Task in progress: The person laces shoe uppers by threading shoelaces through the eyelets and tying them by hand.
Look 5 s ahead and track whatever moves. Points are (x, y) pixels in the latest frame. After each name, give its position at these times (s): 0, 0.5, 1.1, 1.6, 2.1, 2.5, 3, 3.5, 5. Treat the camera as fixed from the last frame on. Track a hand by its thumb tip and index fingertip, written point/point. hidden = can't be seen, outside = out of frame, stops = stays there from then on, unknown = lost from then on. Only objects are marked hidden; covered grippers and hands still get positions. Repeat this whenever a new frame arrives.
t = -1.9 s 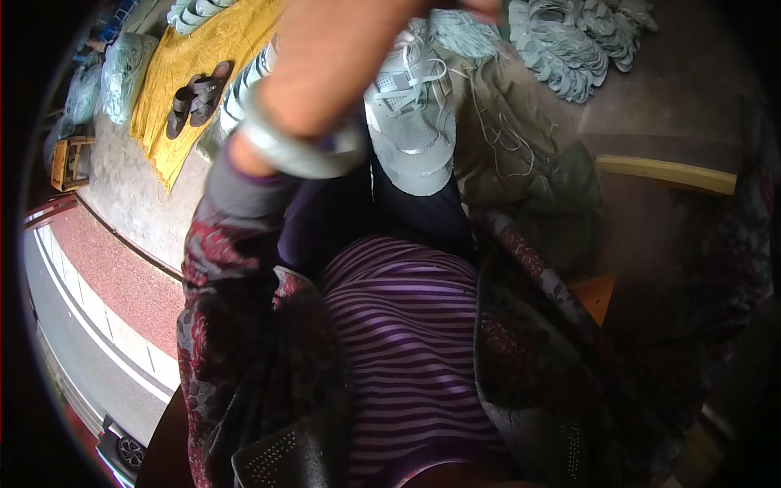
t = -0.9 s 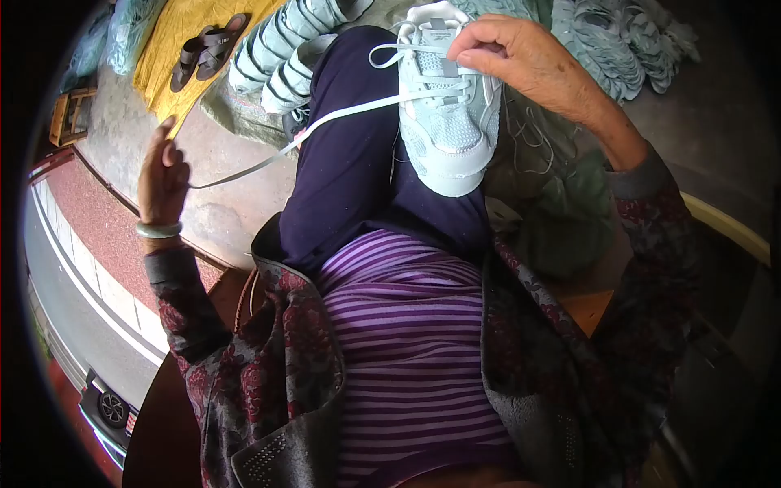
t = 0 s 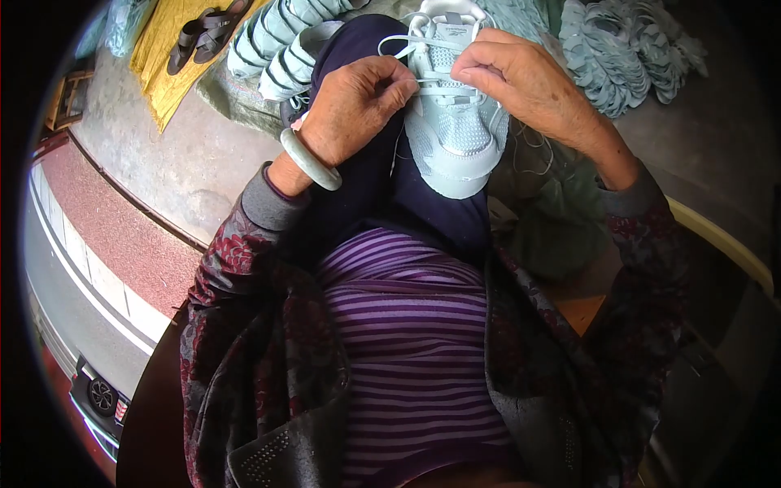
light blue shoelace: (433, 90) (436, 94) (441, 95) (434, 97) (436, 93) (438, 95) (487, 64) (486, 53) (490, 54)
left hand: (413, 88)/(409, 85) (417, 94)/(411, 93) (426, 92)/(416, 93) (424, 88)/(415, 90) (419, 85)/(410, 82) (426, 88)/(416, 86) (410, 85)/(409, 78) (414, 111)/(422, 97) (418, 117)/(420, 102)
right hand: (463, 74)/(463, 71) (460, 79)/(470, 79) (448, 80)/(451, 78) (448, 77)/(453, 74) (454, 75)/(460, 71) (450, 80)/(454, 74) (580, 40)/(573, 26) outside outside

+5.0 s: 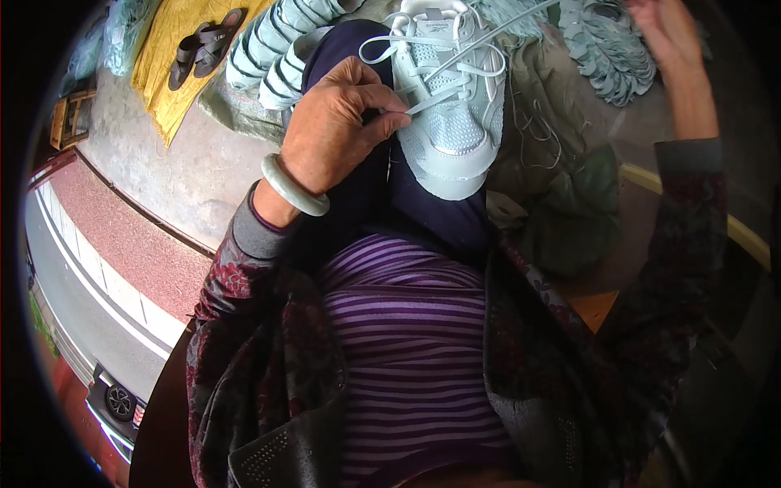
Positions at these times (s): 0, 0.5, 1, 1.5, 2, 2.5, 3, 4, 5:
light blue shoelace: (470, 50) (506, 44) (517, 33) (508, 34) (510, 36) (518, 35) (531, 39) (548, 48) (559, 62)
light blue shoe upper: (447, 104) (449, 100) (460, 94) (468, 97) (468, 97) (468, 97) (468, 97) (465, 80) (465, 70)
left hand: (401, 122)/(402, 108) (416, 117)/(423, 75) (410, 89)/(412, 65) (399, 71)/(396, 58) (373, 380)/(413, 362) outside (377, 8)/outside (412, 13)/(419, 1) (420, 51)/(420, 39)

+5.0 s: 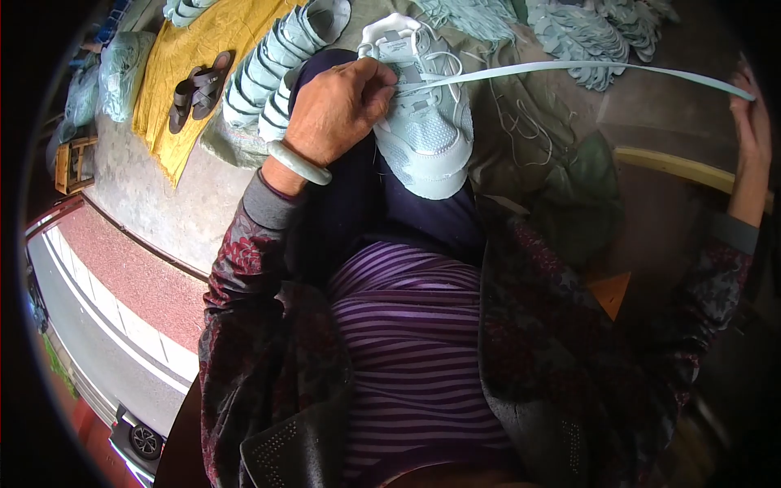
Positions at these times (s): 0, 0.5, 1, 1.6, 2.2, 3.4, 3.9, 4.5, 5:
light blue shoelace: (525, 68) (514, 130) (417, 96) (406, 101) (402, 99) (426, 121) (427, 121) (414, 100) (454, 63)
light blue shoe upper: (422, 109) (430, 115) (415, 125) (400, 130) (396, 127) (414, 130) (410, 126) (413, 127) (419, 124)
left hand: (388, 91)/(387, 80) (397, 94)/(395, 92) (397, 96)/(398, 99) (394, 102)/(398, 103) (390, 92)/(387, 91) (385, 56)/(394, 61) (347, 60)/(360, 69) (386, 116)/(387, 103) (395, 111)/(392, 102)

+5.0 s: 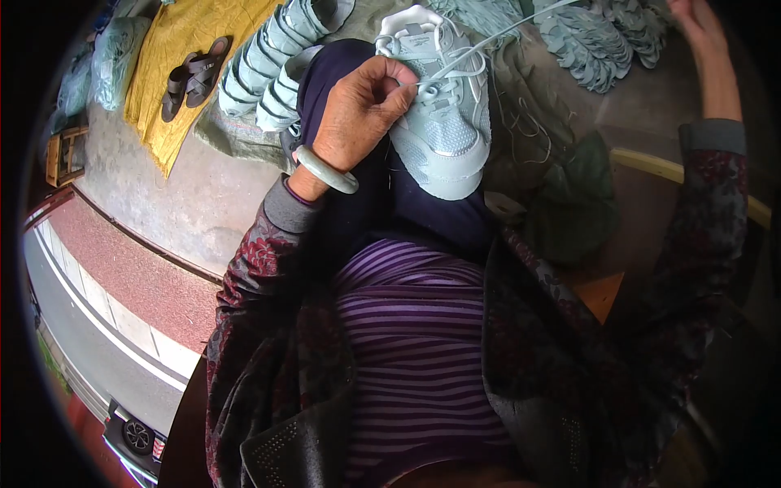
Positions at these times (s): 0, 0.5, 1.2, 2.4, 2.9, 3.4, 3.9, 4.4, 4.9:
light blue shoelace: (476, 49) (508, 49) (515, 48) (525, 46) (533, 54) (534, 75) (524, 96) (471, 81) (469, 76)
light blue shoe upper: (439, 106) (440, 107) (442, 107) (446, 113) (447, 111) (444, 105) (448, 105) (453, 103) (456, 106)
left hand: (413, 93)/(410, 83) (411, 95)/(411, 86) (410, 100)/(407, 84) (420, 91)/(417, 81) (403, 91)/(401, 76) (385, 90)/(389, 79) (406, 80)/(412, 70) (421, 81)/(426, 70) (441, 82)/(444, 67)

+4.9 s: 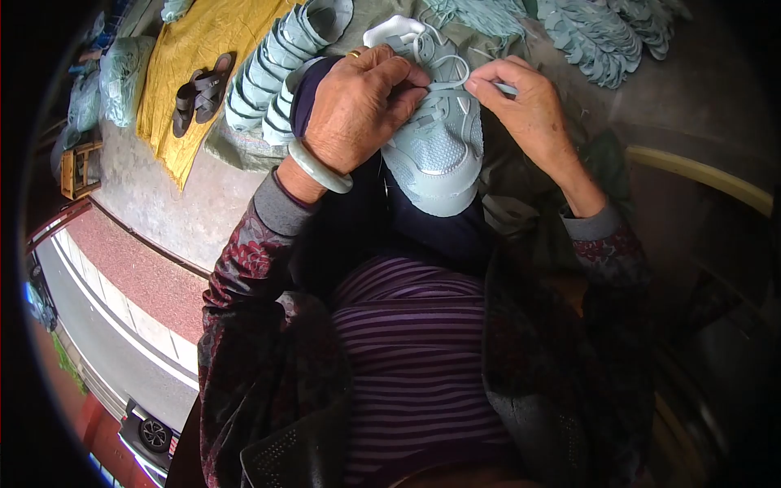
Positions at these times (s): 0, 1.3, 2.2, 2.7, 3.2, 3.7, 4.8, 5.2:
light blue shoelace: (448, 85) (443, 65) (441, 60) (444, 64) (446, 76) (453, 93) (379, 78) (403, 86)
left hand: (417, 96)/(418, 81) (418, 81)/(410, 74) (420, 91)/(413, 82) (424, 91)/(427, 86) (426, 90)/(434, 81) (427, 83)/(425, 76) (182, 136)/(182, 130) (326, 100)/(323, 85)
right hand: (472, 85)/(475, 81) (461, 83)/(467, 78) (457, 79)/(466, 75) (458, 81)/(466, 79) (459, 81)/(463, 79) (452, 79)/(461, 79) (452, 75)/(453, 81) (479, 92)/(476, 100)

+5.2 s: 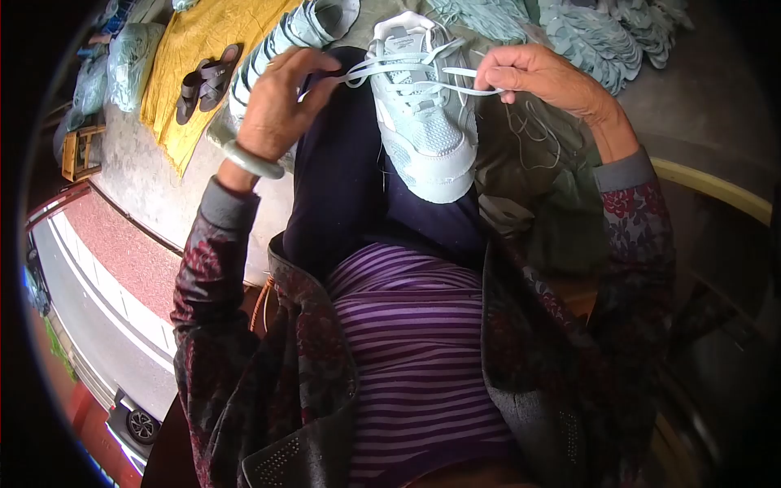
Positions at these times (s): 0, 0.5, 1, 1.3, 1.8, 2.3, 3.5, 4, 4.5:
light blue shoelace: (409, 68) (405, 48) (415, 64) (409, 66) (407, 66) (406, 71) (319, 74) (305, 63) (408, 66)
light blue shoe upper: (425, 110) (425, 110) (425, 110) (425, 110) (425, 110) (425, 110) (417, 101) (421, 101) (396, 117)
left hand: (329, 80)/(328, 65) (346, 59)/(345, 48) (344, 62)/(344, 50) (339, 70)/(333, 57) (342, 75)/(338, 75) (328, 85)/(323, 89) (178, 115)/(182, 113) (149, 96)/(161, 110) outside
right hand: (487, 77)/(483, 87) (479, 46)/(475, 39) (501, 55)/(483, 57) (493, 47)/(471, 47) (486, 47)/(465, 57) (485, 60)/(472, 71) (437, 77)/(427, 56) (441, 78)/(428, 60) outside/(467, 2)

